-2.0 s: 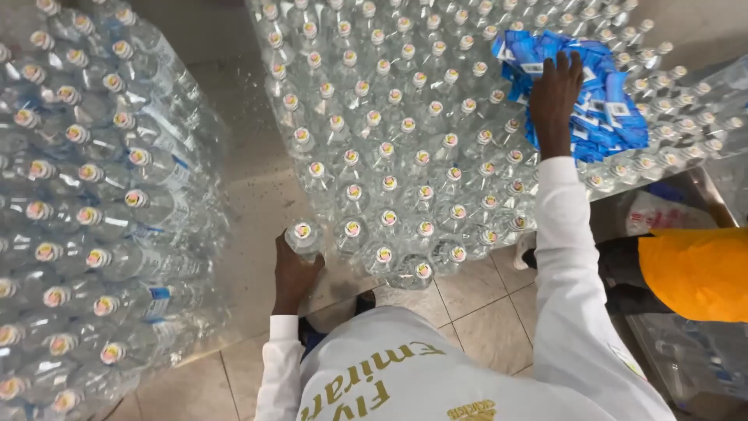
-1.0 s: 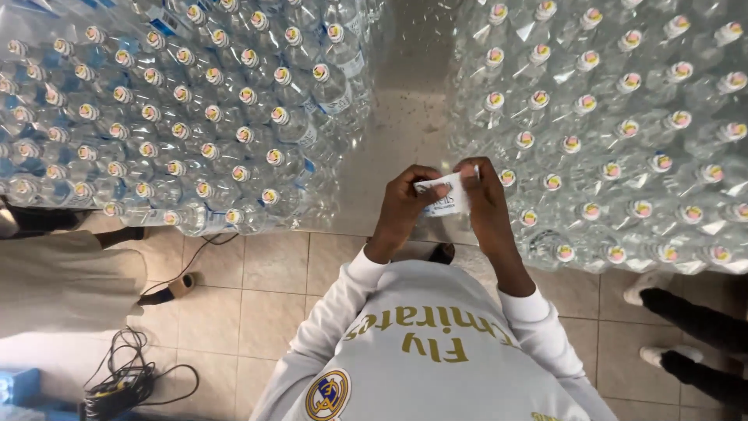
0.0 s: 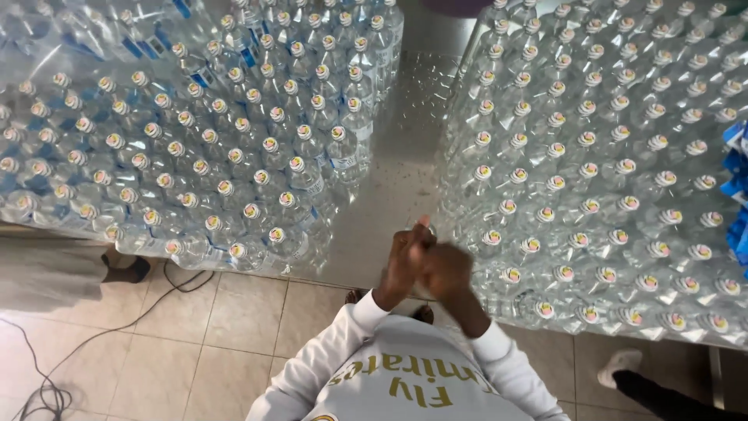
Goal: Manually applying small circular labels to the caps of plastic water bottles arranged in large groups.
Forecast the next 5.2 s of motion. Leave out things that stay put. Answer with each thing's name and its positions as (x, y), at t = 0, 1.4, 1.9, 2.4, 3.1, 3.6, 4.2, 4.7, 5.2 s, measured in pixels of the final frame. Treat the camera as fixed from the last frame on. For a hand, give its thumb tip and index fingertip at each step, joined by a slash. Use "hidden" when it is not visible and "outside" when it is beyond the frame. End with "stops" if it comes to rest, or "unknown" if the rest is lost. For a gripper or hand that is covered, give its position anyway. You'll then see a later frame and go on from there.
blue and white label sleeve: hidden (432, 268) (432, 212) (425, 227) (423, 231) (423, 235) (419, 244) (417, 246) (410, 246)
left hand: (424, 222)/(417, 250) (430, 238)/(435, 248) (441, 226)/(423, 221) (428, 232)/(417, 238) (406, 236)/(412, 216) (412, 232)/(411, 213) (398, 235)/(407, 218) (393, 240)/(400, 225) (392, 236)/(391, 235)
right hand: (429, 267)/(433, 271) (459, 244)/(453, 251) (430, 241)/(445, 233) (419, 258)/(429, 252) (438, 244)/(433, 223) (435, 242)/(438, 216) (438, 240)/(437, 217) (440, 247)/(443, 224) (398, 252)/(429, 229)

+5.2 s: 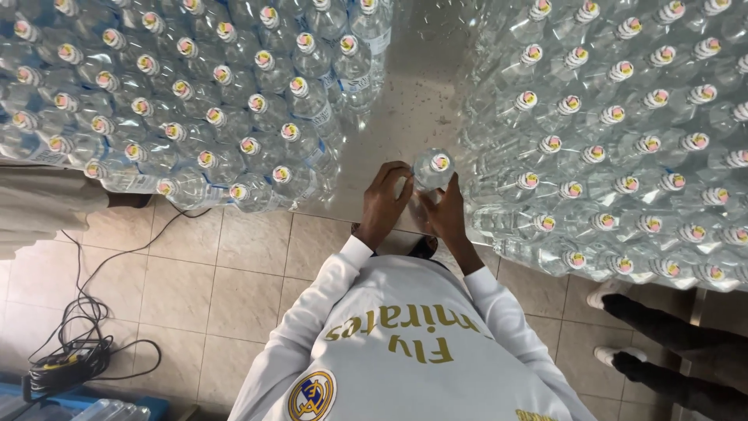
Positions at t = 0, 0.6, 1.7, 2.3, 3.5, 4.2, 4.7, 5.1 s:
clear water bottle with white cap: (434, 173) (348, 106) stops
clear water bottle with white cap: hidden (519, 109) (442, 188) (455, 183) stops
blue and white label sleeve: (429, 185) hidden (357, 115) stops
blue and white label sleeve: hidden hidden hidden outside hidden (454, 203) (443, 214) (453, 209)
left hand: (412, 177)/(411, 175) (381, 205)/(381, 188) (454, 208)/(433, 173) (412, 189)/(393, 155) (413, 225)/(453, 168) (471, 204)/(458, 180) (454, 199)/(444, 205) (458, 200)/(461, 180)
right hand: (415, 191)/(451, 166) (487, 114)/(513, 86) outside outside (417, 241)/(420, 247) (482, 158)/(483, 186) (440, 218)/(449, 191) (458, 207)/(464, 190)

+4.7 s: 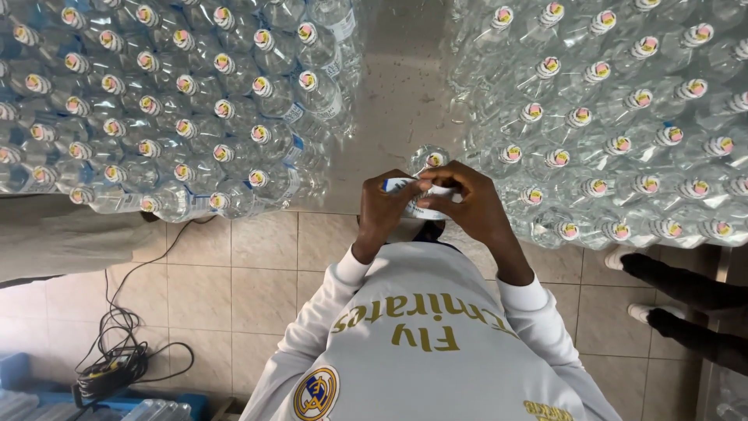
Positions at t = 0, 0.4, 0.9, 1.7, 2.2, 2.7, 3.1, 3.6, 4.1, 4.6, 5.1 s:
blue and white label sleeve: (421, 198) (430, 192) (414, 191) (435, 189) (427, 201) (438, 153) (425, 155) (431, 156) (433, 160) (432, 164) (432, 167)
left hand: (431, 181)/(422, 188) (430, 182)/(434, 161) (404, 161)/(426, 152) (394, 181)/(417, 146) (428, 159)/(430, 165) (443, 171)/(433, 171) (425, 162)/(430, 133) (417, 166)/(421, 133) (420, 167)/(418, 134) (416, 166)/(417, 135) (411, 158)/(410, 131)
right hand: (417, 203)/(424, 173) (436, 188)/(441, 171) (417, 210)/(428, 185) (447, 187)/(450, 188) (441, 206)/(447, 189) (433, 192)/(444, 184) (446, 181)/(443, 173) (458, 175)/(453, 144) (447, 176)/(450, 142) (447, 172)/(455, 138) (455, 163)/(450, 141)

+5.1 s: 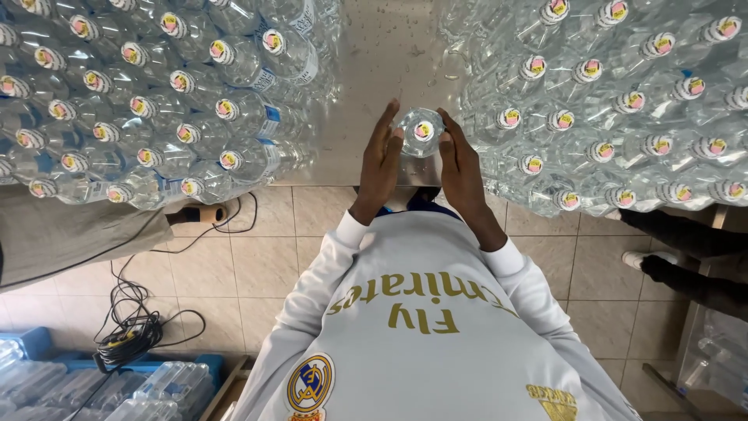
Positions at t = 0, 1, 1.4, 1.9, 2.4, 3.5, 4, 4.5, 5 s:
clear water bottle with white cap: (421, 137) (421, 137) (349, 120) (290, 105) stops
blue and white label sleeve: (420, 145) (413, 151) hidden hidden hidden (322, 112) (322, 112) hidden hidden
blue and white label sleeve: hidden hidden hidden hidden hidden hidden outside (468, 147) (444, 167)
left hand: (398, 130)/(396, 99) (392, 141)/(392, 137) (322, 151)/(322, 144) (312, 139)/(304, 127) (336, 143)/(325, 126) (405, 166)/(376, 129) (403, 144)/(387, 110) (451, 135)/(452, 129) (403, 141)/(416, 182)
right hand: (447, 135)/(440, 109) (411, 157)/(432, 120) (346, 144)/(361, 105) (400, 137)/(402, 106) outside outside outside (492, 104)/(499, 104) (416, 169)/(430, 172)

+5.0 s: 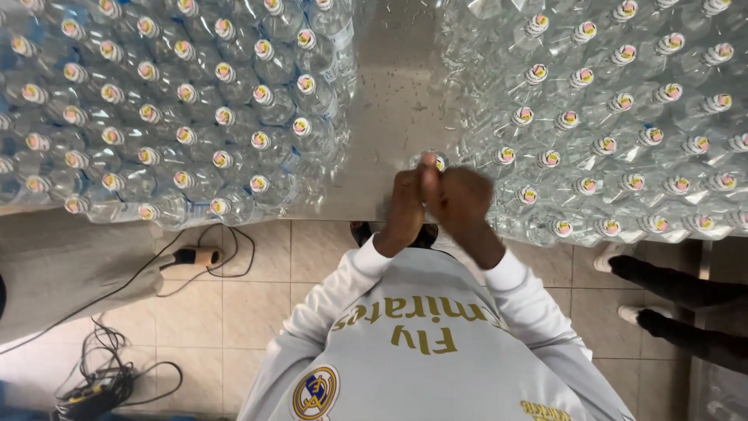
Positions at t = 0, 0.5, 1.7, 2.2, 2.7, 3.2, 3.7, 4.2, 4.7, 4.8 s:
blue and white label sleeve: (456, 181) (435, 197) (438, 183) (446, 194) (450, 207) (410, 259) (401, 239) (426, 196) (440, 199) (447, 194)
left hand: (420, 160)/(430, 197) (414, 140)/(414, 185) (433, 178)/(432, 153) (443, 178)/(440, 162) (440, 167)/(456, 170) (417, 238)/(417, 236) (405, 201)/(421, 210) (416, 188)/(416, 193) (416, 180)/(437, 169) (423, 183)/(439, 167)
right hand: (425, 196)/(437, 199) (426, 199)/(435, 175) (440, 183)/(441, 185) (446, 186)/(450, 180) (467, 185)/(464, 190) (425, 245)/(421, 236) (418, 225)/(421, 214) (425, 199)/(441, 172) (441, 205)/(449, 200) (448, 200)/(452, 198)

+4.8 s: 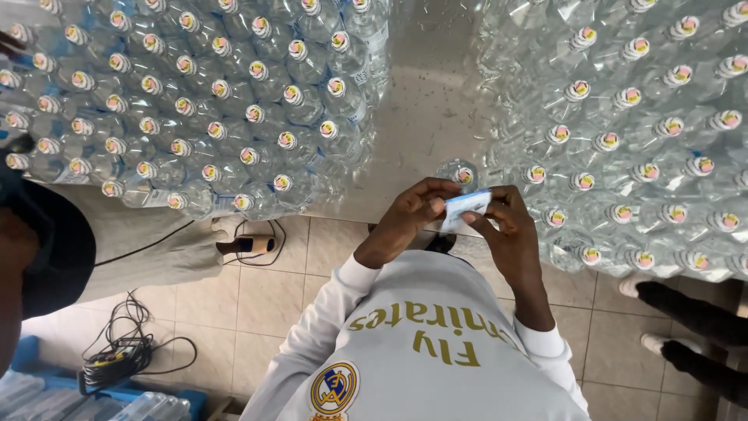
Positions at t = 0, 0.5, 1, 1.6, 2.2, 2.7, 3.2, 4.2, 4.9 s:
blue and white label sleeve: (465, 209) (480, 221) (477, 232) (486, 151) (462, 170) (462, 176) (462, 176) (458, 185) (454, 188)
left hand: (441, 197)/(459, 181) (459, 220)/(471, 194) (451, 193)/(482, 186) (485, 165)/(462, 161) (459, 175)/(456, 174) (448, 171)/(466, 155) (445, 174)/(457, 144) (439, 176)/(442, 151) (429, 174)/(437, 154)
right hand: (466, 215)/(470, 213) (486, 211)/(478, 212) (509, 210)/(498, 219) (478, 181)/(480, 178) (459, 204)/(463, 199) (475, 178)/(475, 159) (484, 176)/(481, 152) (483, 176)/(479, 154) (486, 179)/(476, 158)

